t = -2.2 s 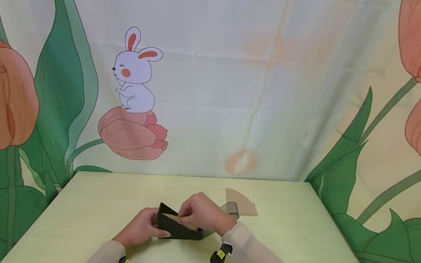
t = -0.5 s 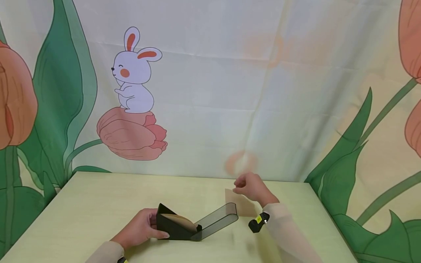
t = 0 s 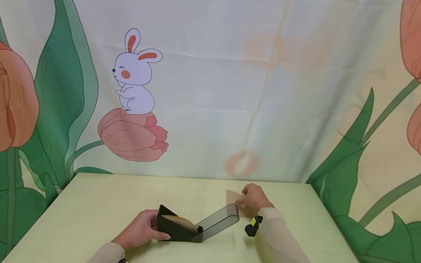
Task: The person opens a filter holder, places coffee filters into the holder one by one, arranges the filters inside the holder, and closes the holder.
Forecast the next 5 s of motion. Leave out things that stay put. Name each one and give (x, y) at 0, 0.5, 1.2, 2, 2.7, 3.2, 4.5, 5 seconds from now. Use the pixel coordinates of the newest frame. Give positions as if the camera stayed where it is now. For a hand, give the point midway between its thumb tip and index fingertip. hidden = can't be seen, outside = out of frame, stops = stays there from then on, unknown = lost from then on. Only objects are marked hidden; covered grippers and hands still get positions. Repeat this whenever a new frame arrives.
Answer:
brown paper coffee filter: (237, 202) (236, 201) (236, 200) (235, 199) (236, 200) (239, 200) (227, 189) (213, 189)
right hand: (231, 190) (233, 192) (232, 194) (232, 194) (231, 194) (232, 190) (224, 179) (213, 179)

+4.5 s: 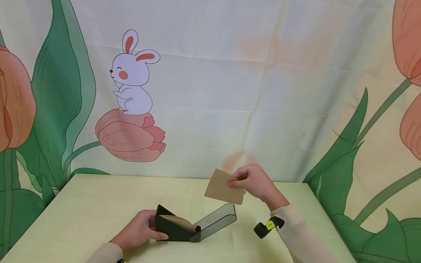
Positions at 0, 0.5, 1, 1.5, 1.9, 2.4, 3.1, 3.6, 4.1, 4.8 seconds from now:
brown paper coffee filter: (224, 188) (210, 188) (196, 198) (188, 206) (184, 208) (181, 210) (177, 213) (176, 219) (174, 218) (172, 218)
right hand: (221, 179) (210, 179) (197, 188) (189, 195) (185, 197) (181, 199) (180, 205) (180, 208) (177, 214) (176, 212)

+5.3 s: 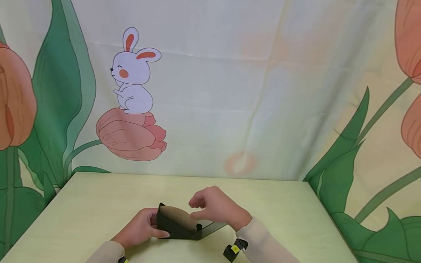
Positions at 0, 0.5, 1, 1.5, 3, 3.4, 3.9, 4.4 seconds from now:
right hand: (188, 203) (214, 203) (216, 204) (199, 198) (168, 202) (165, 203) stops

